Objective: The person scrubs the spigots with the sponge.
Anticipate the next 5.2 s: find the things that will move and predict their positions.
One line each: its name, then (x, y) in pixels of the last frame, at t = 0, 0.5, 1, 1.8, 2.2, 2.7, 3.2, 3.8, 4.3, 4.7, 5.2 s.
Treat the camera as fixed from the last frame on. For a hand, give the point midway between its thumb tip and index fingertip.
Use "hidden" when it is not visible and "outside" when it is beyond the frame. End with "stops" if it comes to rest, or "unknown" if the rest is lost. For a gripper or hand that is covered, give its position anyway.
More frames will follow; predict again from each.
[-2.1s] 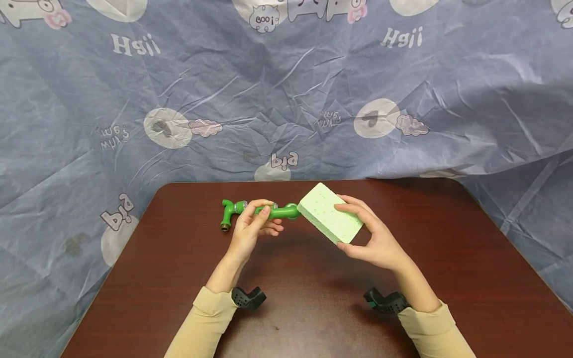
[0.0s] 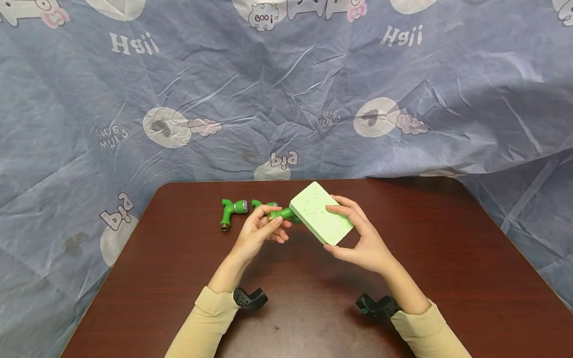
light green sponge: (321, 214) (318, 225) (317, 225) (312, 235) (310, 236) (315, 231) (329, 225) (330, 214) stops
green spigot: (287, 214) (288, 207) (287, 211) (302, 207) (302, 208) (287, 212) (293, 208) stops
left hand: (288, 215) (285, 212) (287, 214) (287, 213) (287, 214) (287, 213) (284, 211) (283, 212) (278, 210) stops
right hand: (333, 230) (333, 238) (335, 236) (332, 246) (329, 248) (333, 244) (348, 236) (345, 227) stops

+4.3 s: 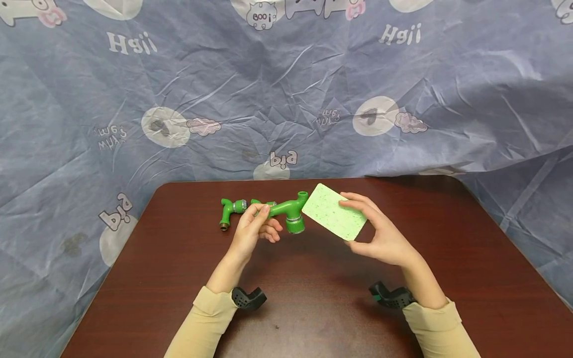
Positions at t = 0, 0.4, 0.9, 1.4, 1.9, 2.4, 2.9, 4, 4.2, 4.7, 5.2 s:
light green sponge: (334, 213) (330, 214) (332, 212) (333, 211) (326, 215) (321, 217) (325, 216) (320, 218) (326, 216) (324, 217) (319, 219)
green spigot: (293, 209) (292, 208) (293, 207) (295, 208) (287, 215) (282, 218) stops
left hand: (278, 210) (274, 210) (276, 209) (285, 216) (287, 220) (289, 221) (290, 221) (290, 219) (290, 219) (285, 210) (287, 213)
right hand: (349, 225) (345, 225) (345, 223) (347, 221) (340, 226) (337, 228) (340, 226) (338, 226) (343, 226) (342, 227) (335, 229)

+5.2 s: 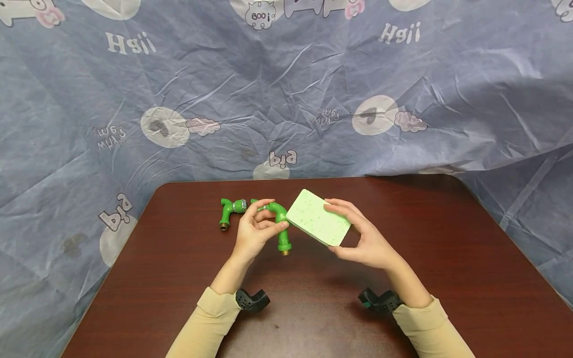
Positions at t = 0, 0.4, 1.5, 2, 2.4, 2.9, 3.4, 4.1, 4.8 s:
light green sponge: (319, 219) (321, 215) (318, 221) (320, 222) (326, 216) (329, 213) stops
green spigot: (282, 218) (279, 217) (276, 211) (277, 212) (267, 208) (232, 203) (206, 205) (192, 222) (191, 220)
left hand: (286, 213) (285, 213) (279, 208) (280, 209) (269, 204) (233, 194) (205, 198) (190, 215) (188, 216)
right hand: (335, 229) (336, 227) (336, 231) (337, 232) (342, 227) (344, 223) stops

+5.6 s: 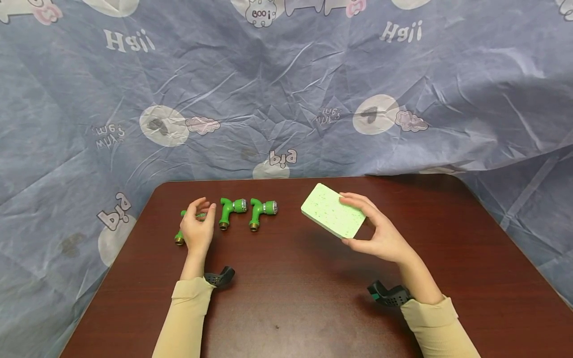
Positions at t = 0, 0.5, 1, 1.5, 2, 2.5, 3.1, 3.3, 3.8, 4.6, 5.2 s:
light green sponge: (333, 212) (333, 212) (332, 212) (333, 211) (334, 210) (334, 210) (334, 209) (330, 210) (328, 210) (317, 220) (325, 217)
green spigot: (230, 208) (230, 208) (230, 208) (231, 199) (248, 190) (266, 190) (293, 209) (296, 215) (298, 217) (305, 239) (300, 228)
left hand: (215, 202) (233, 212) (232, 219) (231, 211) (244, 203) (259, 204) (280, 214) (284, 218) (287, 219) (292, 223) (287, 219)
right hand: (348, 222) (348, 222) (348, 222) (348, 221) (350, 221) (350, 221) (350, 220) (346, 221) (344, 221) (335, 229) (342, 227)

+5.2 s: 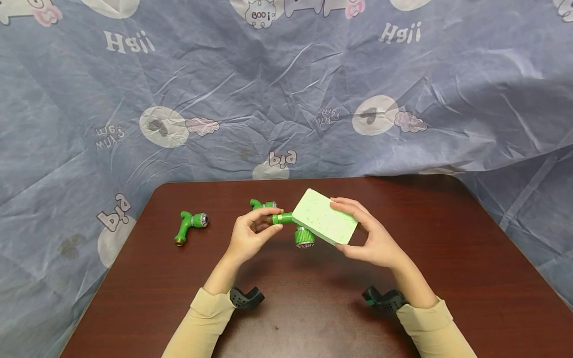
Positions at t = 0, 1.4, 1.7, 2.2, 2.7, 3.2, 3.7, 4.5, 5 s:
light green sponge: (324, 218) (336, 212) (336, 213) (335, 212) (334, 208) (331, 210) (325, 213) (337, 211) (335, 211)
green spigot: (299, 229) (293, 211) (293, 211) (294, 212) (294, 209) (291, 210) (284, 214) stops
left hand: (286, 219) (276, 213) (277, 213) (278, 215) (280, 214) (280, 214) (277, 215) stops
right hand: (342, 227) (354, 220) (354, 222) (353, 220) (350, 218) (346, 219) (342, 222) (355, 220) (353, 220)

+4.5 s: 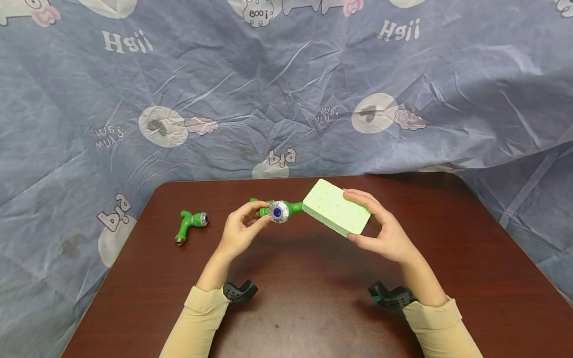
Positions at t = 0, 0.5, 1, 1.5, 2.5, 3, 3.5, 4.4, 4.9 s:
light green sponge: (336, 209) (334, 210) (330, 213) (331, 214) (315, 227) (317, 228) (312, 232) (314, 221) (315, 226)
green spigot: (284, 210) (285, 213) (284, 223) (284, 227) (278, 216) (279, 217) (277, 216) stops
left hand: (276, 213) (276, 217) (282, 221) (283, 224) (278, 218) stops
right hand: (354, 218) (352, 218) (349, 221) (349, 223) (334, 234) (336, 234) (333, 240) (333, 233) (333, 235)

